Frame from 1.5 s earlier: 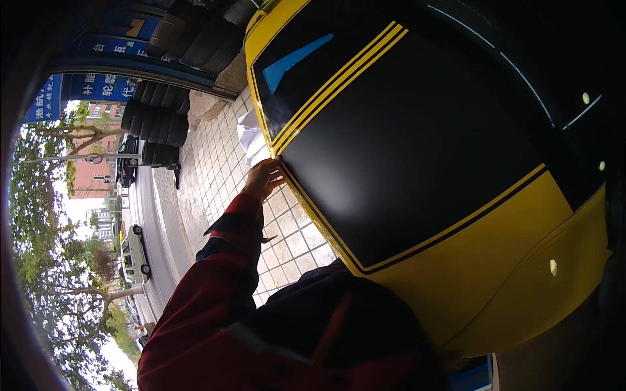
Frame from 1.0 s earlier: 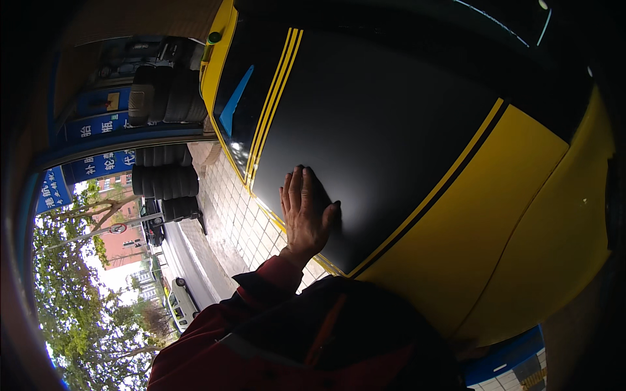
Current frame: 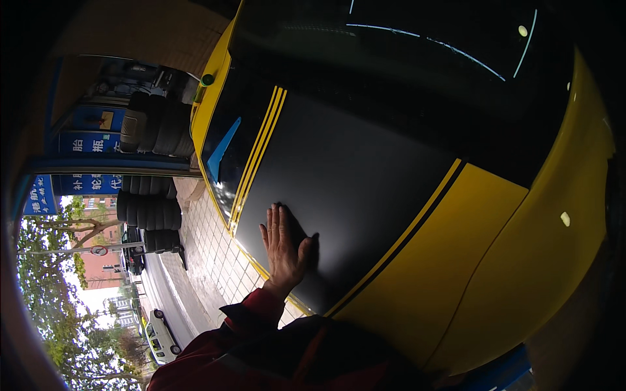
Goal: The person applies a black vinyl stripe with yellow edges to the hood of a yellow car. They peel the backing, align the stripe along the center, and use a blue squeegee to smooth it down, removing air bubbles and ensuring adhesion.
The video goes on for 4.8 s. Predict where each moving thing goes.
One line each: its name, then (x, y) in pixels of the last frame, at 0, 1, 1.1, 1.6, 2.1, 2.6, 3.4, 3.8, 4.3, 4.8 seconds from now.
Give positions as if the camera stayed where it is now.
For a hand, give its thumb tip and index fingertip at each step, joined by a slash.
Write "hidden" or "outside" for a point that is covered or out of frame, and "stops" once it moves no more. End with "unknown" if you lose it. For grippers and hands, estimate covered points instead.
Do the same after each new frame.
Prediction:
blue plastic squeegee: (220, 151) (220, 151) (220, 151) (220, 151) (228, 151) (204, 192) (215, 190) (230, 154) (242, 111) (217, 148)
left hand: (312, 239)/(281, 205) (300, 354)/(315, 349) (291, 350)/(306, 346) (250, 288)/(259, 291) (221, 240)/(230, 243) (210, 181)/(221, 183) (215, 198)/(218, 186) (234, 168)/(238, 155) (250, 126)/(256, 112) (227, 159)/(230, 145)
right hand: (458, 358)/(465, 361) (415, 332)/(429, 324) (404, 330)/(417, 323) (235, 210)/(237, 192) (246, 148)/(250, 129) (199, 224)/(201, 202) (212, 207)/(220, 196) (224, 178)/(240, 161) (240, 138)/(256, 121) (222, 170)/(228, 153)

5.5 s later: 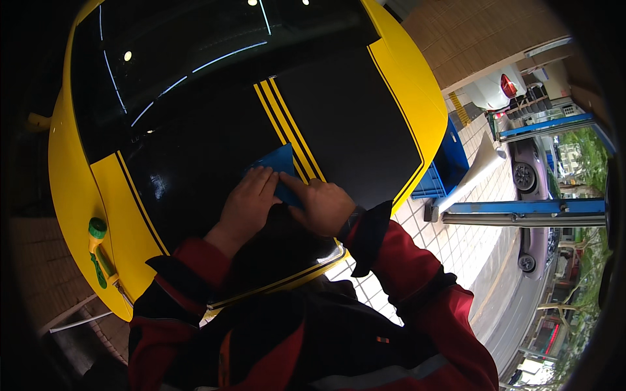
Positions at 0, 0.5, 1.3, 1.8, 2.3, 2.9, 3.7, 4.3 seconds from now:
blue plastic squeegee: (282, 172) (253, 111) (243, 249) (171, 155) (199, 235) (145, 169) (240, 282) (208, 123)
left hand: (280, 197)/(276, 176) (258, 133)/(252, 113) (258, 270)/(247, 246) (191, 174)/(185, 151) (219, 251)/(209, 227) (167, 190)/(161, 165) (233, 263)/(228, 255) (194, 130)/(192, 124)
right hand: (293, 211)/(288, 174) (271, 142)/(263, 111) (273, 281)/(258, 244) (201, 182)/(191, 148) (230, 260)/(215, 223) (175, 199)/(164, 163) (262, 264)/(240, 255) (185, 132)/(198, 124)

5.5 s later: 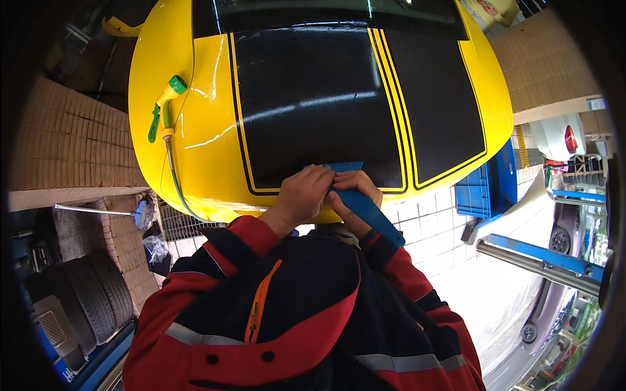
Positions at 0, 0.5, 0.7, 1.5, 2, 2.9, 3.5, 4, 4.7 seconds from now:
blue plastic squeegee: (358, 198) (369, 211) (364, 141) (347, 79) (369, 176) (388, 190) (389, 247) (355, 234) (385, 91)
left hand: (327, 186)/(331, 173) (340, 199)/(342, 184) (341, 137)/(344, 122) (338, 68)/(351, 59) (345, 158)/(363, 146) (378, 165)/(383, 157) (367, 239)/(362, 193) (311, 193)/(337, 213) (251, 175)/(244, 185)
right hand: (330, 195)/(338, 186) (334, 206)/(350, 194) (343, 144)/(358, 131) (374, 233)/(377, 221) (330, 261)/(335, 248) (342, 258)/(350, 247) (383, 241)/(388, 222) (334, 227)/(341, 205) (360, 88)/(356, 82)

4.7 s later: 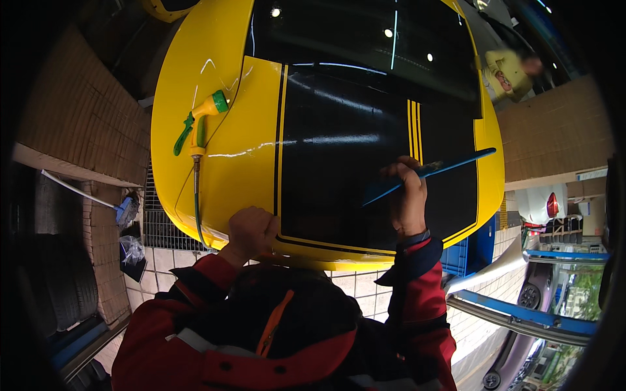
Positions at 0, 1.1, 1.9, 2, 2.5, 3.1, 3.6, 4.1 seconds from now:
blue plastic squeegee: (421, 174) (336, 155) (336, 246) (345, 228) (319, 249) (335, 208) (362, 265) (373, 237)
left hand: (275, 218)/(266, 226) (271, 220)/(265, 227) (271, 215)/(273, 215) (271, 214)/(273, 214) (265, 229)/(268, 227) (287, 289)/(287, 286) (306, 287)/(305, 284) (345, 299)/(344, 298)
right hand: (402, 167)/(396, 158) (309, 149)/(306, 147) (312, 245)/(311, 239) (321, 226)/(320, 223) (305, 246)/(302, 239) (303, 210)/(301, 212) (342, 268)/(341, 266) (358, 235)/(357, 234)

